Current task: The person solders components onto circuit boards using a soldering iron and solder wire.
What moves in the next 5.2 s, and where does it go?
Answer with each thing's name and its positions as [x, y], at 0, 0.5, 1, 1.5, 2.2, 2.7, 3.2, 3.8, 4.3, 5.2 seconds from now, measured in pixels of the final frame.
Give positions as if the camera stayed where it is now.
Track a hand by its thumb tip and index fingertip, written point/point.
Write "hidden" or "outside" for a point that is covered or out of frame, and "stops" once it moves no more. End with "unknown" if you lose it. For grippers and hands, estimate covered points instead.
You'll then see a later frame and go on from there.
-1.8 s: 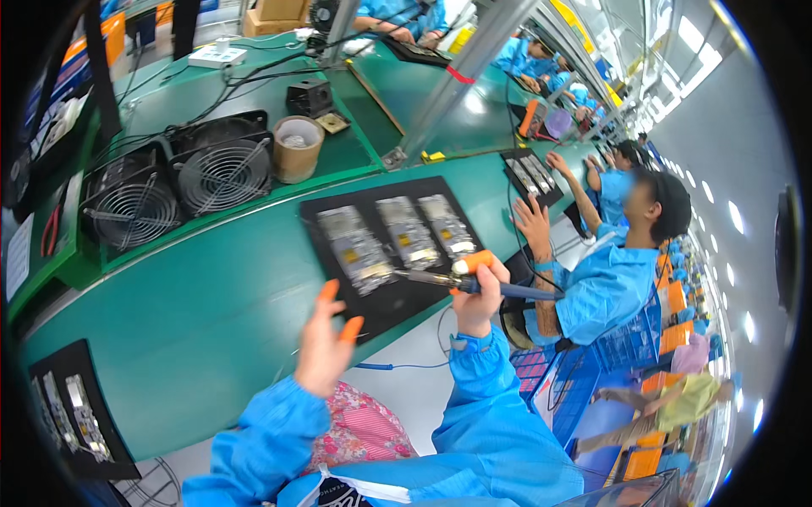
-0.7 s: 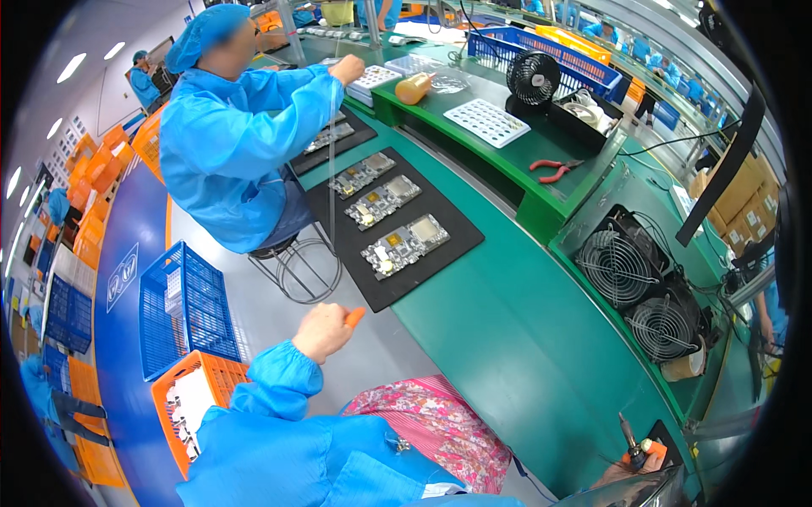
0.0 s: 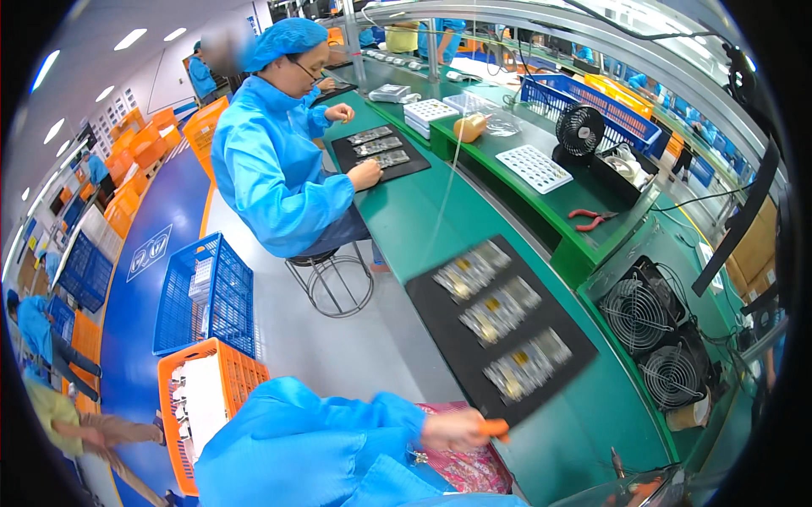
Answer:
soldering iron with dark blue handle: [619, 469] [610, 482] [599, 497] [581, 455] [574, 454] [574, 452] [577, 453] [569, 452] [570, 449] [594, 487]
thin silver solder wire: hidden hidden [523, 441] [515, 397] [518, 398] [527, 401] [513, 395] stops
black mat with three circuit boards: [500, 319] [567, 418] stops
left hand: [502, 423]/[503, 445] [541, 503]/outside [513, 432]/[519, 429] [505, 397]/[509, 387] [508, 401]/[511, 390] [514, 402]/[522, 394] [500, 390]/[514, 379] [505, 395]/[514, 386] [511, 397]/[518, 388] [508, 392]/[522, 377]
right hand: [645, 489]/[633, 485] outside [610, 486]/[606, 476] [582, 434]/[576, 432] [574, 432]/[570, 428] [571, 433]/[573, 429] [578, 434]/[574, 431] [565, 434]/[568, 428] [566, 432]/[567, 428] [602, 473]/[598, 466]

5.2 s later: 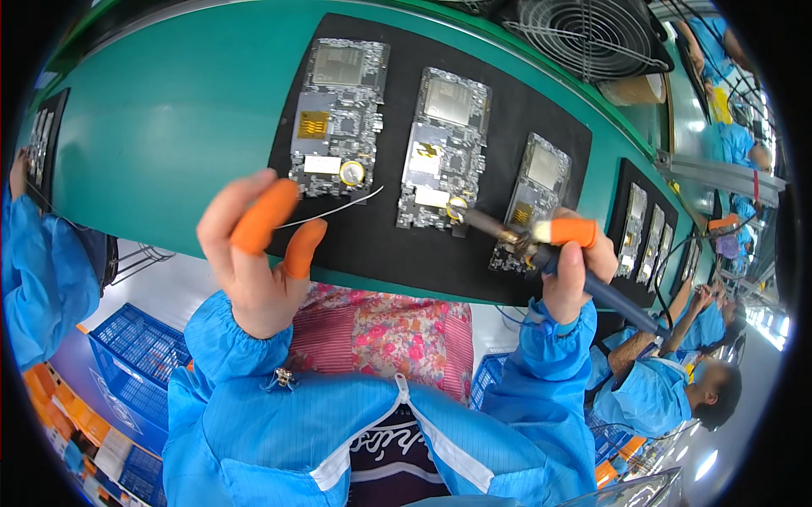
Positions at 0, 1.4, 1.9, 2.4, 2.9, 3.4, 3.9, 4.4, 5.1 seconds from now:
soldering iron with dark blue handle: [565, 269] [558, 278] [555, 276] [558, 278] [549, 276] [546, 275] [585, 280] [588, 300] [583, 302]
thin silver solder wire: [317, 215] [419, 235] [430, 229] [407, 238] [414, 233] [432, 223] [437, 241] [490, 277] [485, 269]
left hand: [303, 221]/[289, 196] [403, 246]/[404, 233] [408, 242]/[412, 230] [389, 243]/[392, 231] [397, 242]/[400, 230] [406, 230]/[416, 220] [406, 243]/[424, 221] [470, 282]/[481, 270] [462, 277]/[474, 269]
right hand: [563, 244]/[549, 223] [539, 249]/[532, 238] [537, 250]/[532, 240] [545, 252]/[536, 239] [532, 254]/[525, 240] [526, 251]/[521, 240] [595, 266]/[577, 248] [597, 290]/[581, 269] [587, 293]/[571, 277]

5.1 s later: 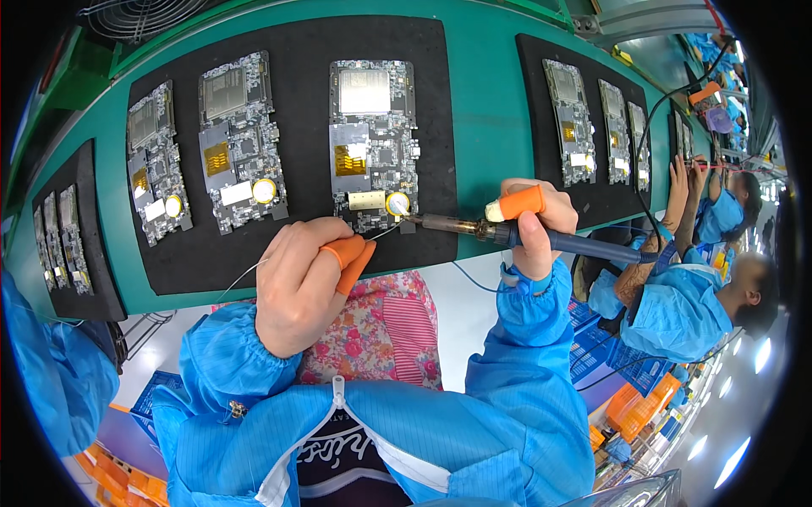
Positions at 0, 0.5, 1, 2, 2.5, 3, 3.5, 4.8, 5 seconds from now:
soldering iron with dark blue handle: [527, 237] [529, 237] [540, 241] [517, 248] [523, 254] [548, 256] [577, 249] [620, 225] [608, 198]
thin silver solder wire: [370, 238] [386, 229] [355, 243] [376, 232] [257, 261] [317, 227] hidden hidden [133, 330]
black mat with three circuit boards: [274, 152] [274, 152] [274, 152] [274, 152] [274, 152] [274, 152] [282, 141] [621, 122] [621, 122]
left hand: [351, 255]/[347, 245] [366, 247]/[366, 237] [340, 255]/[336, 236] [349, 252]/[352, 233] [355, 245]/[363, 225] [349, 241]/[355, 210] [150, 264]/[140, 239] [189, 297]/[186, 274] [132, 315]/[136, 309]
right hand: [523, 223]/[504, 208] [523, 221]/[504, 206] [539, 227]/[516, 207] [508, 231]/[494, 220] [522, 241]/[508, 223] [557, 246]/[537, 220] [594, 230]/[572, 201] [623, 223]/[637, 214] [608, 202]/[623, 183]

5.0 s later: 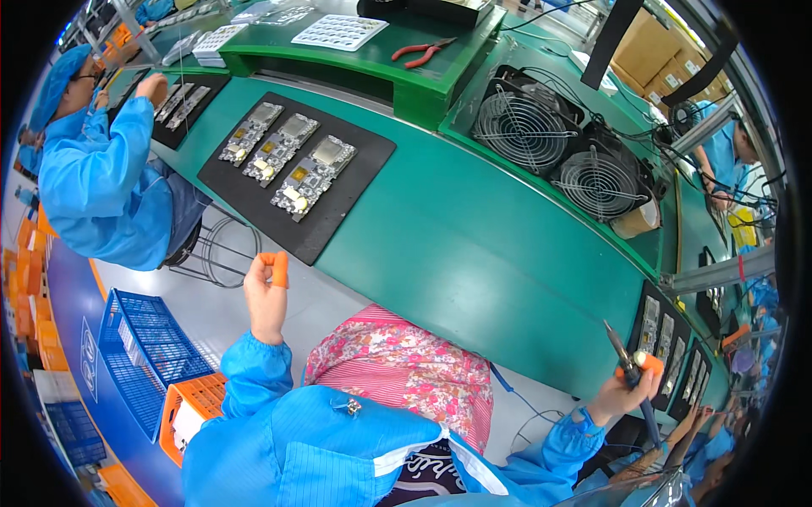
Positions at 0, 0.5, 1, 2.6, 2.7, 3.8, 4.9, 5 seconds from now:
soldering iron with dark blue handle: [633, 376] [609, 378] [615, 368] [533, 310] [533, 311] [529, 311] stops
thin silver solder wire: [270, 269] hidden hidden [433, 275] [433, 276] [448, 275] [430, 278] [430, 278]
black mat with three circuit boards: [292, 165] [282, 177] [451, 246] [500, 255] stops
left hand: [286, 260]/[290, 261] [270, 273]/[277, 272] [478, 354]/[488, 361] [419, 282]/[418, 273] [418, 283]/[418, 274] [433, 283]/[436, 275] [419, 283]/[422, 269] [420, 282]/[421, 269]
right hand: [633, 379]/[644, 368] [618, 357]/[605, 346] [621, 339]/[607, 332] [521, 290]/[517, 283] [521, 290]/[517, 284] [517, 288]/[516, 285] [510, 289]/[508, 283] [510, 290]/[508, 285]

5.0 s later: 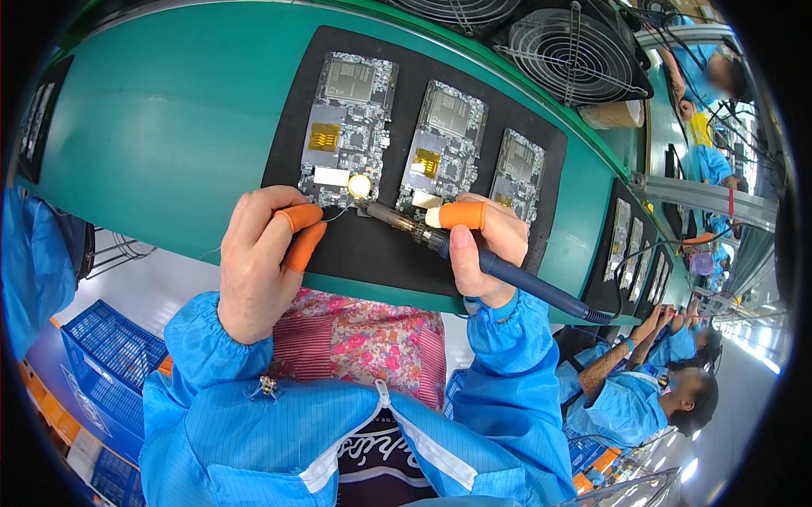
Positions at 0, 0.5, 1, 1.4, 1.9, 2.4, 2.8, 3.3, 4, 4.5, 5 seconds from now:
soldering iron with dark blue handle: [476, 256] [477, 257] [480, 258] [485, 259] [487, 259] [554, 271] [542, 277] [537, 276] [542, 276] [536, 272] [570, 257]
thin silver solder wire: [326, 221] [346, 208] [330, 211] [319, 209] [310, 207] [382, 238] [403, 238] [408, 236] [386, 230] [363, 247] [354, 251]
left hand: [315, 228]/[309, 213] [329, 215]/[329, 203] [315, 215]/[314, 201] [289, 213]/[292, 201] [280, 211]/[284, 198] [360, 242]/[357, 229] [384, 244]/[384, 235] [388, 243]/[391, 235] [388, 233]/[394, 216] [333, 253]/[335, 249] [326, 255]/[325, 248]
right hand: [451, 225]/[448, 217] [450, 224]/[448, 216] [456, 227]/[451, 217] [455, 224]/[452, 216] [461, 225]/[459, 218] [565, 254]/[544, 237] [536, 254]/[526, 242] [531, 250]/[523, 240] [534, 251]/[525, 241] [522, 239]/[513, 237] [581, 235]/[562, 229]

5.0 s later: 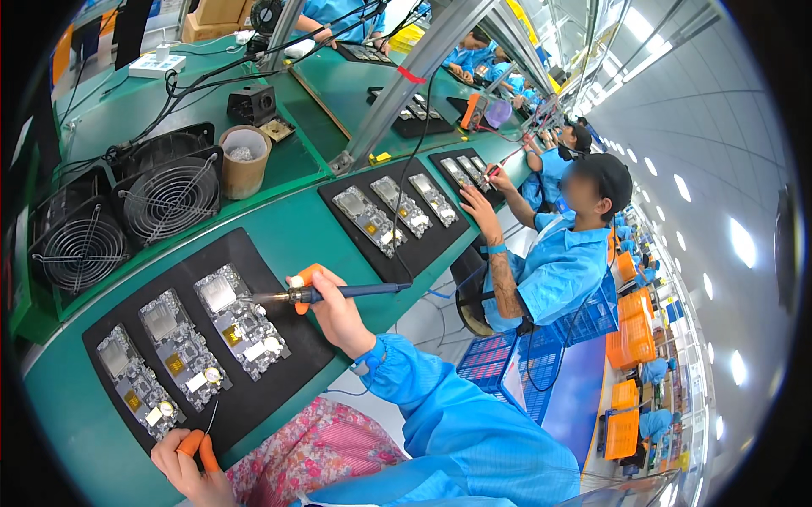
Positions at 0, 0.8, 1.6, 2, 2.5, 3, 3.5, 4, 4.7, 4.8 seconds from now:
soldering iron with dark blue handle: [324, 293] [312, 304] [275, 357] [273, 359] [284, 346] [295, 334] [330, 318] [329, 322] stops
thin silver solder wire: [209, 426] [206, 420] [207, 417] [210, 417] [210, 402] [196, 410] [252, 385] [252, 382] [256, 371] [257, 370]
left hand: [202, 439]/[195, 437] [205, 435]/[197, 433] [208, 427]/[196, 425] [211, 427]/[198, 424] [213, 412]/[200, 410] [196, 424]/[186, 411] [250, 397]/[239, 393] [249, 394]/[242, 388] [252, 388]/[246, 382] [252, 385]/[247, 378]
right hand: [313, 274]/[299, 286] [296, 287]/[286, 300] [254, 352]/[251, 350] [253, 355]/[250, 350] unknown

